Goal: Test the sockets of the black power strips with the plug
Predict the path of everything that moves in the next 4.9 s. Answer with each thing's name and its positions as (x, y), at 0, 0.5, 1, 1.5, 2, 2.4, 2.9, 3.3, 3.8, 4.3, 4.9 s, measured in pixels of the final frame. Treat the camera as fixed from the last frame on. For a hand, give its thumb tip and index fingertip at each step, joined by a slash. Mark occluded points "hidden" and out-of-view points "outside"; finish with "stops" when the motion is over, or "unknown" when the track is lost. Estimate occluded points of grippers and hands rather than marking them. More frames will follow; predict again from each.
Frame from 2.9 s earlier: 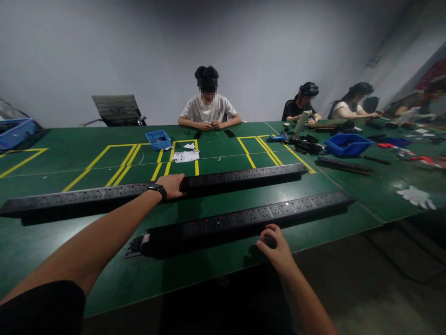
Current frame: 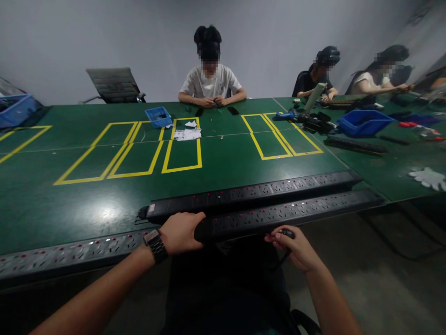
long black power strip: (195, 233) (195, 227) (195, 218) (198, 210) (197, 206) (198, 208) (198, 208) (198, 208) (198, 208) (198, 208) (206, 203)
shorter black power strip: (251, 195) (251, 195) (250, 189) (247, 183) (251, 181) (251, 179) (242, 166) (201, 151) (198, 151) (199, 147) (199, 147)
black plug with cord: (286, 234) (286, 228) (281, 220) (276, 211) (275, 215) (278, 215) (274, 212) (275, 214) (275, 215) (278, 219) (277, 219)
left hand: (202, 239)/(202, 227) (209, 211)/(208, 194) (227, 201)/(226, 184) (219, 215)/(219, 186) (211, 213)/(217, 193) (225, 190)/(228, 168) (218, 176)/(221, 162) (189, 161)/(190, 149) (191, 159)/(189, 147) (209, 218)/(209, 195) (225, 210)/(214, 199)
right hand: (275, 232)/(273, 232) (272, 225)/(270, 224) (268, 217)/(268, 218) (262, 207)/(263, 207) (262, 211)/(262, 212) (263, 211)/(265, 214) (262, 211)/(264, 213) (262, 211)/(263, 215) (262, 211)/(263, 214) (266, 212)/(266, 215) (265, 213)/(266, 214)

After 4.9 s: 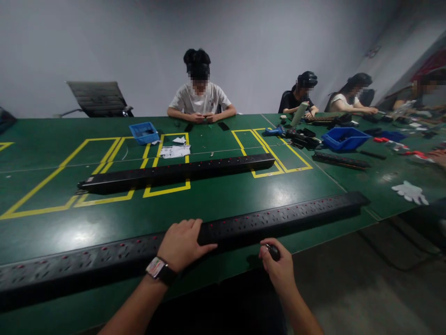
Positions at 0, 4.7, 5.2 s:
long black power strip: (192, 240) (241, 222) (232, 216)
black plug with cord: (273, 251) (297, 238) (286, 228)
right hand: (260, 245)/(261, 244) (281, 230)/(297, 220) (274, 225)/(289, 208)

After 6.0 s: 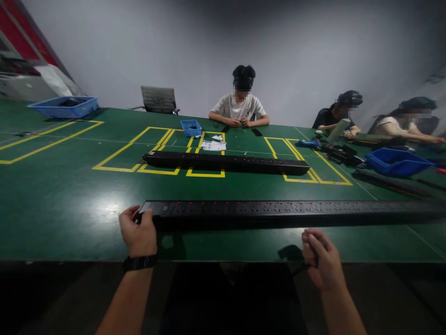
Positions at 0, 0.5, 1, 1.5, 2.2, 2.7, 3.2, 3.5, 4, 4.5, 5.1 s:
long black power strip: (293, 212) (286, 211) (286, 211) (281, 211) (270, 213) (275, 214) (279, 214) (281, 214) (283, 214) stops
black plug with cord: (311, 247) (250, 300) (172, 232) (174, 215) (174, 214) (176, 212) (177, 210) (173, 204) (189, 209) stops
left hand: (150, 212)/(136, 208) (251, 311)/(258, 303) (170, 239)/(181, 242) (179, 207)/(179, 217) (177, 207)/(178, 219) (179, 205)/(179, 220) (179, 206)/(179, 220) (172, 201)/(174, 217) (191, 208)/(192, 222) stops
right hand: (306, 234)/(306, 233) (243, 303)/(237, 295) (264, 254)/(262, 236) (240, 218)/(246, 204) stops

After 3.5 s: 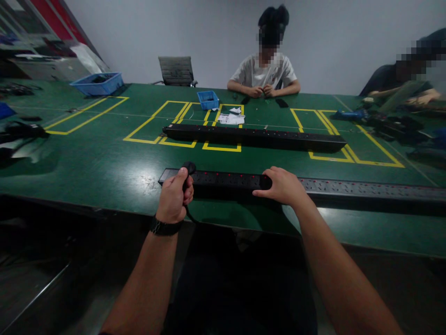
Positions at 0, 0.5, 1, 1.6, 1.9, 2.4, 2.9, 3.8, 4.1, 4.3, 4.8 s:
long black power strip: (304, 189) (307, 189) (310, 190) (311, 189) (311, 190) (315, 190) (316, 191) (317, 191) (320, 191) (320, 191) (324, 192)
black plug with cord: (189, 169) (205, 177) (204, 179) (207, 180) (208, 178) (209, 178) (210, 173) (222, 179) (223, 179) (222, 179) (237, 167)
left hand: (188, 166)/(190, 181) (207, 175)/(208, 189) (206, 174)/(208, 187) (209, 175)/(210, 188) (209, 174)/(209, 188) (210, 174)/(210, 187) (211, 171)/(212, 185) (224, 175)/(224, 190) (224, 176)/(223, 190) (223, 176)/(223, 190) (238, 167)/(239, 184)

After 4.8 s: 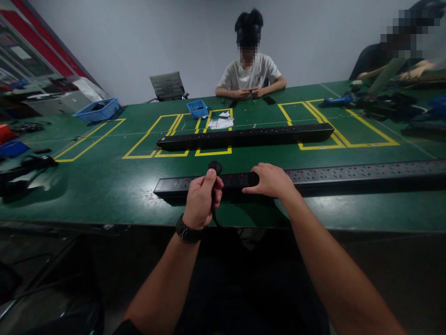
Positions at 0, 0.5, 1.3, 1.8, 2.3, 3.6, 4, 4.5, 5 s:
long black power strip: (301, 181) (299, 179) (299, 180) (302, 180) (295, 180) (292, 180) (289, 180) (289, 180) (285, 180)
black plug with cord: (215, 168) (222, 182) (221, 180) (221, 180) (216, 181) (232, 178) stops
left hand: (214, 168)/(220, 184) (223, 180)/(226, 193) (223, 178)/(227, 194) (199, 173)/(198, 176) (197, 177)/(198, 175) stops
right hand: (244, 189)/(254, 177) (244, 189)/(253, 177) (243, 190)/(253, 176) (220, 182)/(224, 170) (219, 181)/(219, 177) (230, 176)/(234, 175) (229, 178)/(233, 177) stops

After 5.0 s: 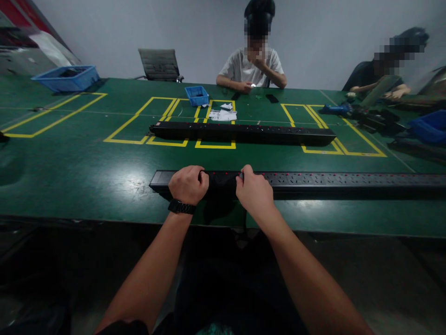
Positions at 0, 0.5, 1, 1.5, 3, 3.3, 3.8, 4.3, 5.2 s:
black plug with cord: (241, 177) (244, 177) (269, 163) (258, 177) (256, 176) (257, 175) (284, 152) (271, 177) (269, 177)
right hand: (240, 177)/(243, 174) (241, 176)/(242, 173) (267, 158)/(264, 154) (255, 174)/(256, 171) (254, 174)/(255, 172) (255, 174)/(255, 171) (282, 141)/(279, 136) (269, 175)/(270, 172) (266, 176)/(268, 174)

